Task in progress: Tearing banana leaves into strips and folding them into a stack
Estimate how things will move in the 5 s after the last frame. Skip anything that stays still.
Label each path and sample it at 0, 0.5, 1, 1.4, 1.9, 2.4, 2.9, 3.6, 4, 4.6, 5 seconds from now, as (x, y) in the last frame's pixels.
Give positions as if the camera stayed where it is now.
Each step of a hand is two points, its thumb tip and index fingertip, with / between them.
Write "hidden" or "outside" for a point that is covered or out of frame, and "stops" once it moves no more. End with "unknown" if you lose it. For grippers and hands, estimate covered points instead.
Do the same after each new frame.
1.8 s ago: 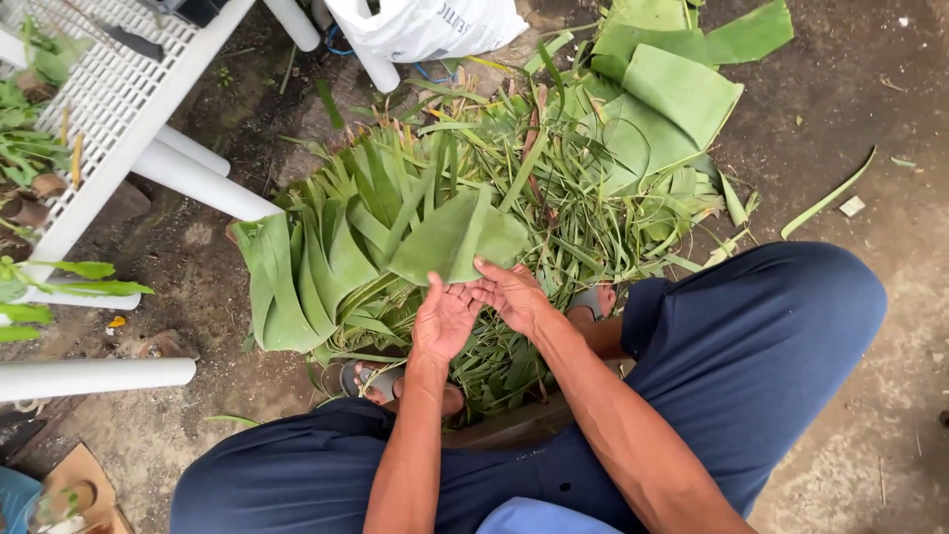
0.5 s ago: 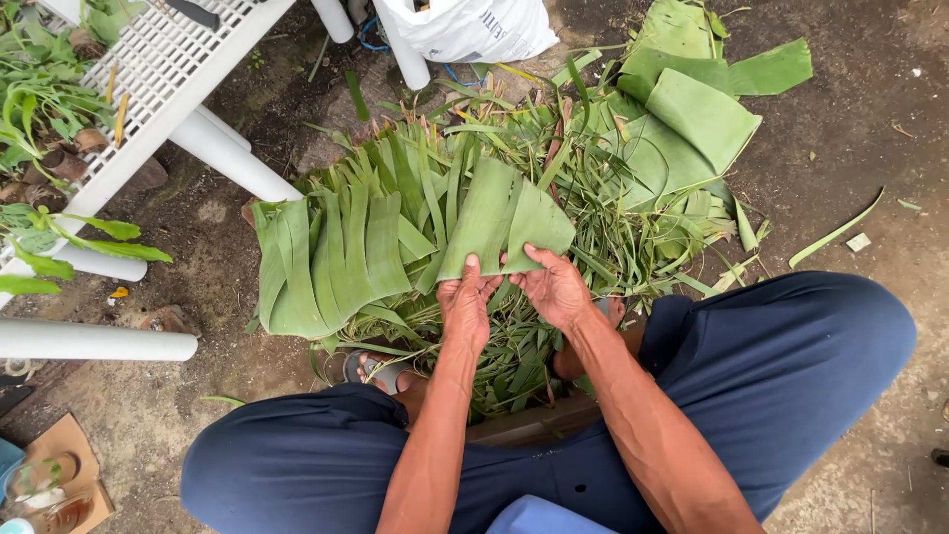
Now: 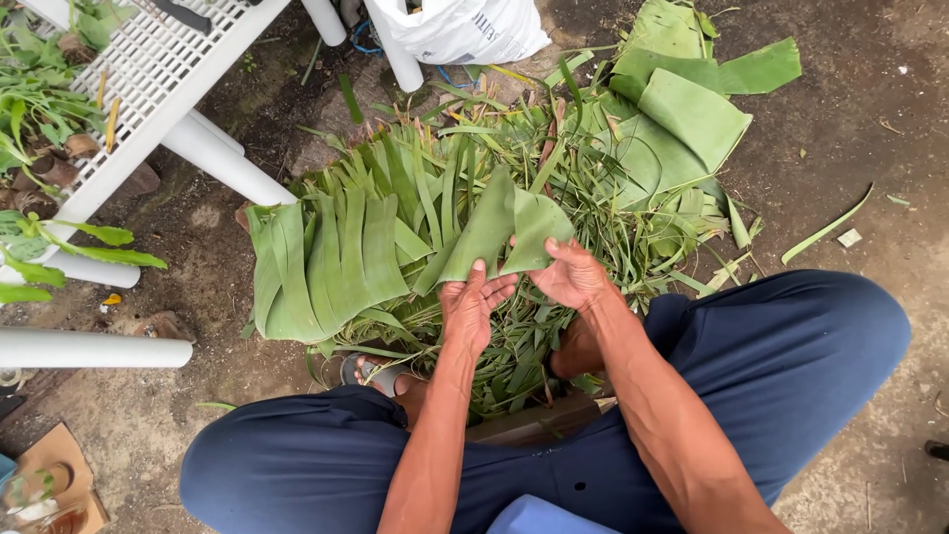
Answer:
left hand: (478, 262)/(486, 262) (498, 271)/(490, 259) (481, 265)/(474, 255) (476, 263)/(467, 253) (486, 262)/(470, 253) (500, 267)/(481, 255) (507, 271)/(485, 255) (500, 272)/(480, 255) (494, 267)/(476, 253) (482, 266)/(461, 252) (502, 268)/(465, 245)
right hand: (548, 248)/(539, 220) (546, 244)/(541, 224) (621, 189)/(584, 208) (520, 253)/(537, 230) (517, 265)/(534, 236) (512, 262)/(534, 230) (515, 262)/(537, 233) (525, 246)/(547, 218) (598, 205)/(620, 193) (512, 266)/(533, 248) (516, 267)/(538, 245)

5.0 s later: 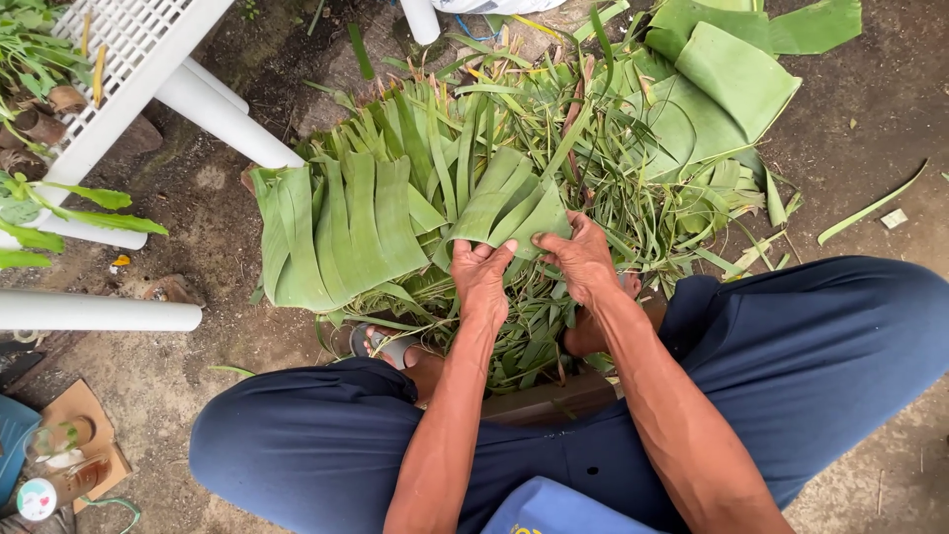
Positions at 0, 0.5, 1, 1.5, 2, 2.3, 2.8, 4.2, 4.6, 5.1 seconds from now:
left hand: (516, 243)/(477, 218) (515, 243)/(473, 216) (522, 242)/(467, 215) (527, 244)/(478, 216) (518, 244)/(496, 241) (515, 240)/(495, 239) (487, 230)/(496, 231) (512, 240)/(523, 251) (513, 242)/(522, 253) (486, 243)/(496, 257)
right hand: (530, 242)/(554, 219) (532, 236)/(559, 213) (529, 234)/(561, 213) (532, 238)/(551, 215) (594, 203)/(608, 198) (548, 221)/(553, 218) (542, 216)/(546, 223) (546, 222)/(549, 226) (523, 231)/(531, 248) (544, 232)/(546, 241)

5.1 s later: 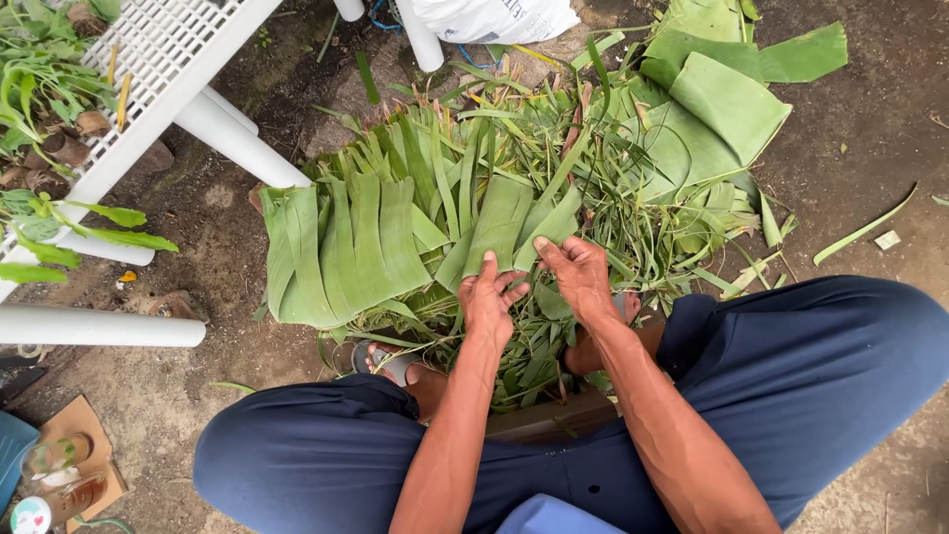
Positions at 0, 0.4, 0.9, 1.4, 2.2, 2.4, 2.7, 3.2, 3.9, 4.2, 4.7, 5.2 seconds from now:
partly torn banana leaf: (497, 224) (492, 217) (511, 232) (526, 236) (511, 233) (516, 227) (502, 230) (503, 236) (500, 233) (494, 231) (494, 233) (506, 229)
bunch of banana leaf strips: (550, 225) (606, 220) (575, 228) (592, 220) (612, 212) (601, 218) (630, 222) (588, 232) (601, 222) (623, 233) (578, 228) (592, 230)
left hand: (485, 255)/(495, 269) (486, 249)/(495, 244) (509, 264)/(512, 264) (513, 249)/(524, 247) (525, 251)/(519, 240) (527, 256)/(515, 244) (518, 255)/(512, 246) (516, 256)/(511, 250) (509, 250)/(504, 243) (500, 249)/(498, 243) (522, 255)/(512, 252) (515, 254)/(506, 245)
right hand: (541, 245)/(543, 254) (597, 224)/(594, 221) (565, 243)/(558, 232) (568, 231)/(573, 230) (580, 219)/(589, 218) (566, 234)/(575, 229) (603, 216)/(613, 216) (570, 233)/(565, 230) (592, 216)/(576, 237) (627, 209)/(604, 219) (549, 236)/(556, 250) (553, 253)/(566, 256)

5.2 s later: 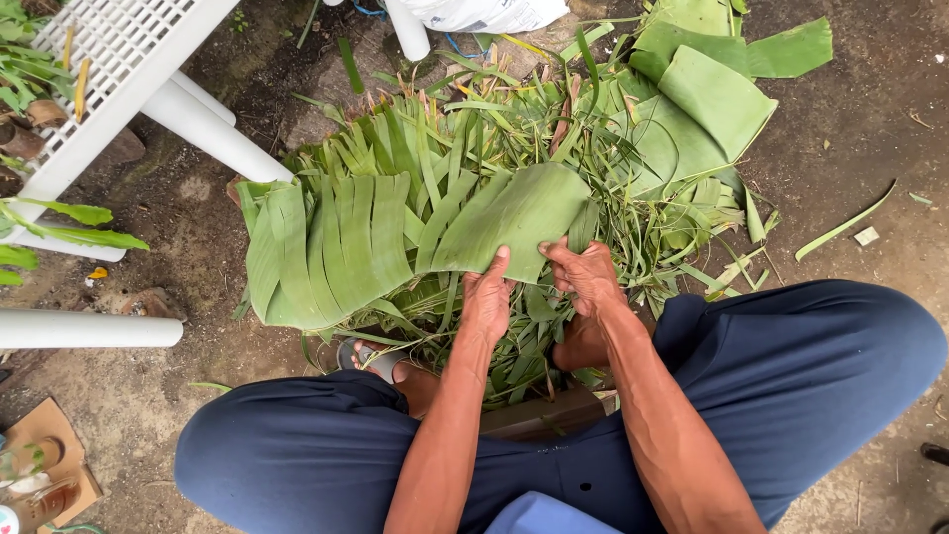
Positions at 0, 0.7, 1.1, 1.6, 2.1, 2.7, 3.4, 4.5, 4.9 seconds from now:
partly torn banana leaf: (497, 225) (494, 229) (494, 226) (487, 223) (472, 227) (497, 222) (496, 223) (441, 228) (442, 224)
bunch of banana leaf strips: (583, 227) (578, 224) (578, 218) (583, 219) (580, 224) (574, 228) (574, 231) (534, 255) (569, 230)
left hand: (505, 251)/(496, 242) (511, 250)/(497, 237) (503, 244)/(496, 231) (497, 242)/(489, 234) (489, 244)/(485, 236) (499, 247)/(491, 251) (506, 254)/(498, 249) (448, 245)/(457, 235) (447, 242)/(452, 231)
right hand: (544, 250)/(557, 253) (546, 249)/(555, 254) (537, 241)/(551, 243) (566, 238)/(580, 243) (563, 235)/(553, 228) (539, 248)/(546, 252) (544, 249)/(549, 256) (522, 277)/(518, 274) (545, 247)/(544, 261)

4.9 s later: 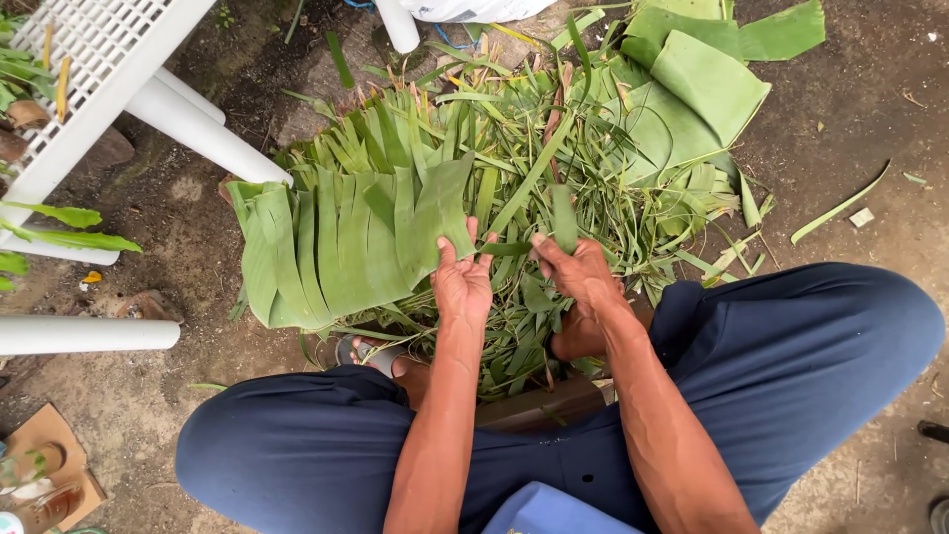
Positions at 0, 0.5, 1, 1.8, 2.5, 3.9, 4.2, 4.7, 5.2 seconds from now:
partly torn banana leaf: (434, 220) (470, 215) (456, 219) (471, 225) (465, 223) (472, 222) (478, 217) (471, 199) (463, 199)
bunch of banana leaf strips: (562, 223) (554, 227) (621, 202) (568, 203) (620, 203) (552, 211) (562, 204) (568, 200) (580, 202)
left hand: (440, 238)/(446, 227) (471, 238)/(471, 230) (462, 239)/(461, 229) (507, 256)/(499, 243) (521, 264)/(513, 259) (522, 331)/(505, 320) (464, 245)/(473, 230) (454, 231)/(460, 217) (449, 240)/(449, 228)
right hand: (539, 240)/(538, 255) (520, 234)/(518, 261) (586, 197)/(582, 203) (525, 210)/(533, 199) (598, 204)/(590, 200) (518, 240)/(528, 242) (530, 228)/(535, 238) (552, 206)/(541, 242) (546, 208)/(538, 232)

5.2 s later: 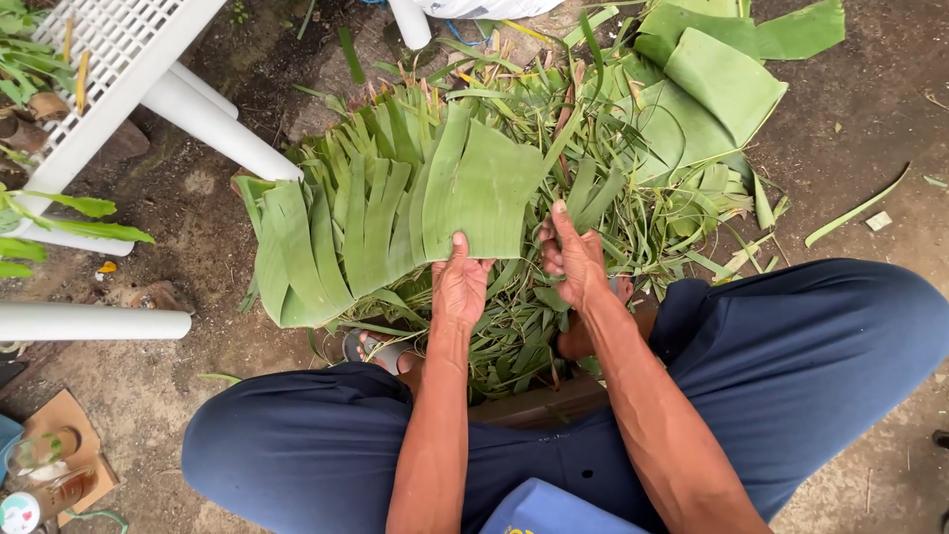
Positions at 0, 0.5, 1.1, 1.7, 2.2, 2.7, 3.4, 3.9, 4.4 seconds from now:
partly torn banana leaf: (472, 196) (462, 190) (477, 191) (490, 200) (493, 203) (492, 203) (485, 214) (471, 211) (459, 223)
bunch of banana leaf strips: (590, 200) (545, 211) (564, 208) (570, 197) (571, 198) (569, 199) (594, 188) (590, 223) (564, 209)
left hand: (457, 236)/(458, 225) (452, 233)/(452, 223) (456, 235)/(456, 224) (482, 243)/(472, 227) (492, 244)/(477, 226) (496, 245)/(481, 227) (484, 244)/(476, 222) (467, 237)/(463, 222) (520, 263)/(522, 268)
right hand: (556, 205)/(547, 230) (520, 253)/(522, 256) (536, 236)/(532, 245) (529, 235)/(538, 236) (530, 236)/(537, 233) (532, 237)/(536, 232) (552, 204)/(561, 207) (578, 204)/(566, 228) (530, 230)/(538, 242)

